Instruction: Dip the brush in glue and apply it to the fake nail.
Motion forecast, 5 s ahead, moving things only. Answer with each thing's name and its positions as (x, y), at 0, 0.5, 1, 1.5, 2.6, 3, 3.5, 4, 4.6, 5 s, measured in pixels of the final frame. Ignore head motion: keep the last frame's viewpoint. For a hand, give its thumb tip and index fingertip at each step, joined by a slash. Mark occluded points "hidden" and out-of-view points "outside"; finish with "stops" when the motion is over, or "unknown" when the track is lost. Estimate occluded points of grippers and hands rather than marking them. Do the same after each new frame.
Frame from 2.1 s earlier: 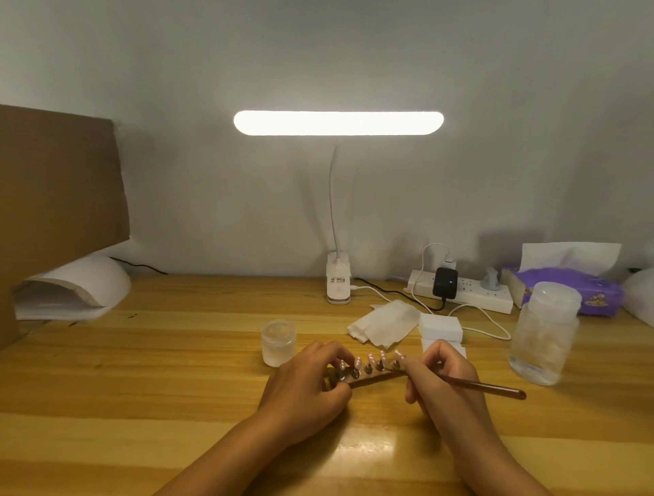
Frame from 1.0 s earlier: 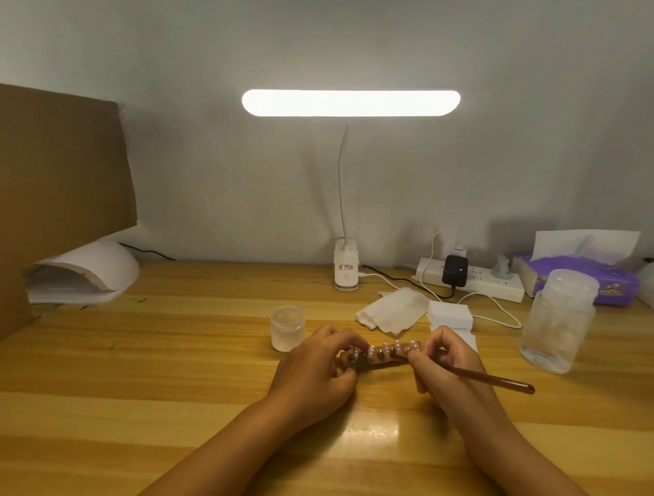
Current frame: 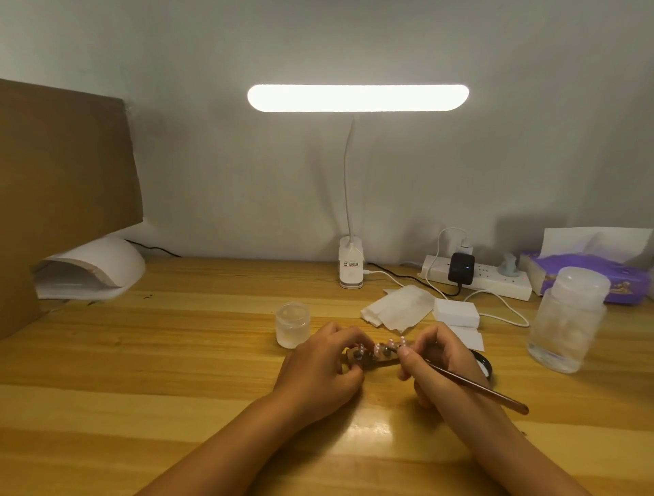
thin rose-gold nail brush: (458, 379) (448, 389) (486, 368) (446, 380) (421, 392) (444, 402) (417, 400) (463, 368) (434, 373) (477, 366)
small frosted glue jar: (292, 325) (292, 325) (292, 325) (292, 325) (325, 332) (351, 355) (365, 366) (295, 323) stops
wooden nail holder bar with stands: (378, 359) (373, 360) (382, 359) (384, 356) (379, 344) stops
pink fake nail on small metal stand: (403, 343) (395, 348) (405, 346) (418, 344) (391, 356) (391, 357) (391, 357) (391, 357) (376, 360) (376, 362)
left hand: (364, 364)/(378, 346) (364, 364)/(364, 348) (365, 366)/(363, 351) (368, 354)/(367, 341) (347, 346)/(318, 312) (371, 372)/(341, 328) (376, 374)/(359, 338) (313, 326)/(282, 302) (383, 362)/(382, 353) (381, 366)/(384, 364)
right hand: (392, 351)/(403, 352) (383, 366)/(395, 364) (433, 316)/(431, 323) (412, 345)/(419, 324) (384, 366)/(390, 340) (384, 364)/(397, 352) (365, 374)/(384, 375) (421, 329)/(420, 332) (397, 343)/(401, 336) (411, 332)/(417, 345)

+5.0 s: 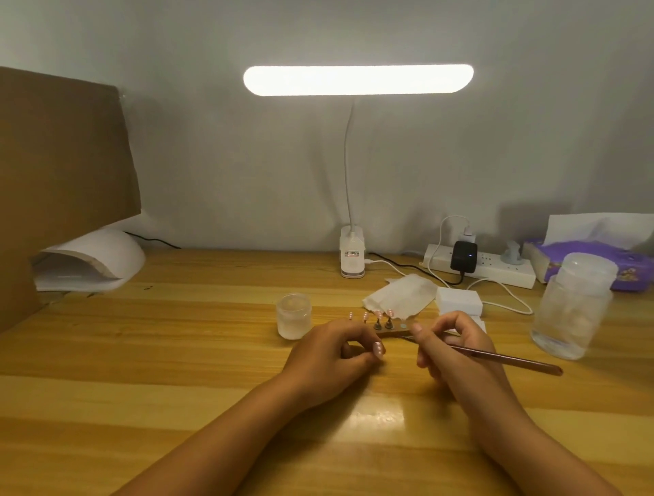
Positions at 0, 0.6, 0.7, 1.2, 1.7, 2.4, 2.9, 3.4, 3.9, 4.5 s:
thin rose-gold nail brush: (480, 354) (467, 360) (460, 366) (462, 365) (474, 362) (461, 363) (457, 361) (463, 360) (457, 363) (457, 370)
right hand: (413, 320)/(419, 333) (400, 339)/(411, 348) (392, 340)/(406, 349) (392, 351)/(405, 357) (401, 331)/(410, 339) (397, 349)/(409, 355) (398, 336)/(409, 345) (398, 345)/(407, 349) stops

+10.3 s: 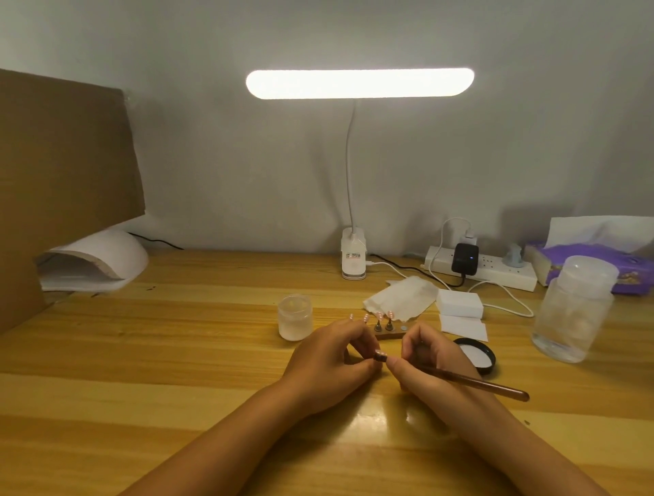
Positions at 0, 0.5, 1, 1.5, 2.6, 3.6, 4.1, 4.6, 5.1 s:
thin rose-gold nail brush: (454, 376) (448, 370) (454, 375) (457, 361) (458, 361) (457, 377) (460, 370) (456, 379) (454, 369)
right hand: (383, 359)/(398, 357) (393, 358)/(404, 356) (388, 354)/(400, 356) (398, 358)/(410, 360) (398, 355)/(411, 358) (387, 358)/(402, 361) (391, 355)/(408, 360) (383, 355)/(398, 357) (392, 355)/(407, 359)

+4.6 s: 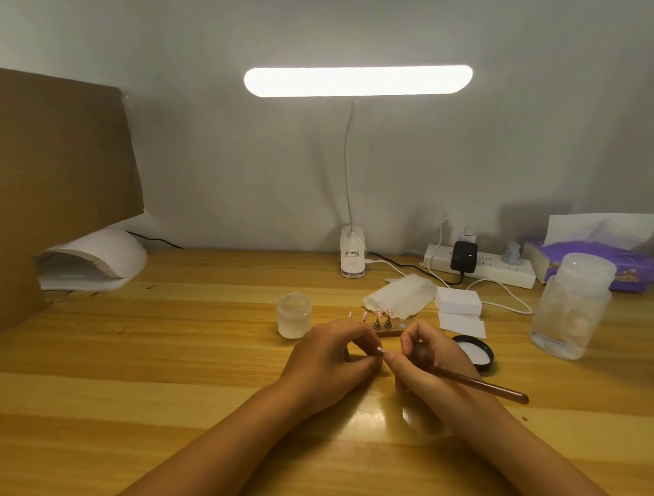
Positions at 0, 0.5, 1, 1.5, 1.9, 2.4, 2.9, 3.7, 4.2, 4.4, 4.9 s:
thin rose-gold nail brush: (455, 376) (452, 367) (455, 374) (459, 369) (452, 374) (457, 372) (455, 364) (411, 387) (433, 364) (436, 362) (452, 353)
wooden nail holder bar with stands: (381, 330) (381, 330) (381, 330) (381, 330) (381, 330) (381, 330) (381, 330) (381, 330) (378, 331) (389, 344) (395, 351)
pink fake nail on small metal stand: (379, 352) (382, 353) (380, 351) (381, 352) (381, 352) (381, 352) (382, 353) (384, 349) (418, 328) (424, 330) hidden
left hand: (381, 360)/(385, 353) (382, 360)/(388, 352) (382, 358)/(386, 353) (384, 358)/(388, 353) (380, 357)/(385, 350) (382, 358)/(386, 353) (386, 357)/(388, 349) (388, 356)/(385, 319) (365, 338)/(353, 302) (367, 343)/(366, 313) (372, 351)/(371, 334)
right hand: (382, 352)/(397, 354) (391, 353)/(406, 356) (385, 349)/(398, 353) (391, 350)/(406, 353) (387, 353)/(400, 354) (384, 353)/(399, 354) (391, 352)/(405, 352) (370, 364)/(378, 331) (406, 337)/(419, 307) (414, 337)/(422, 309) (425, 308)/(421, 304)

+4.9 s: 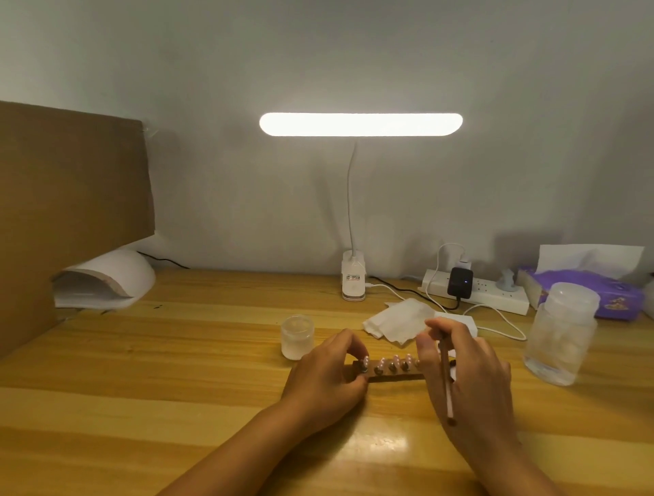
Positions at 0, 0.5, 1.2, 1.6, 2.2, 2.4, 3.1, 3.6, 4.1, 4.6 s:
thin rose-gold nail brush: (447, 376) (435, 389) (445, 383) (439, 377) (421, 393) (418, 391) (450, 385) (451, 382) (446, 386) (444, 388)
small frosted glue jar: (297, 337) (297, 337) (297, 337) (299, 336) (365, 366) (364, 365) (310, 336) (305, 333) stops
wooden nail holder bar with stands: (393, 373) (376, 372) (385, 367) stops
left hand: (371, 373)/(371, 357) (371, 373)/(369, 358) (371, 360)/(359, 319) (314, 337)/(281, 301) (382, 385)/(358, 335) (381, 381)/(358, 335) (324, 343)/(306, 297) (367, 364)/(370, 337) (366, 372)/(377, 359) (365, 371)/(376, 360)
right hand: (422, 333)/(418, 328) (388, 366)/(391, 366) (394, 360)/(397, 359) (400, 368)/(396, 358) (377, 377)/(382, 383) (375, 377)/(381, 385) (401, 360)/(403, 363) (403, 357)/(403, 360) (397, 367)/(399, 366) (396, 365)/(397, 365)

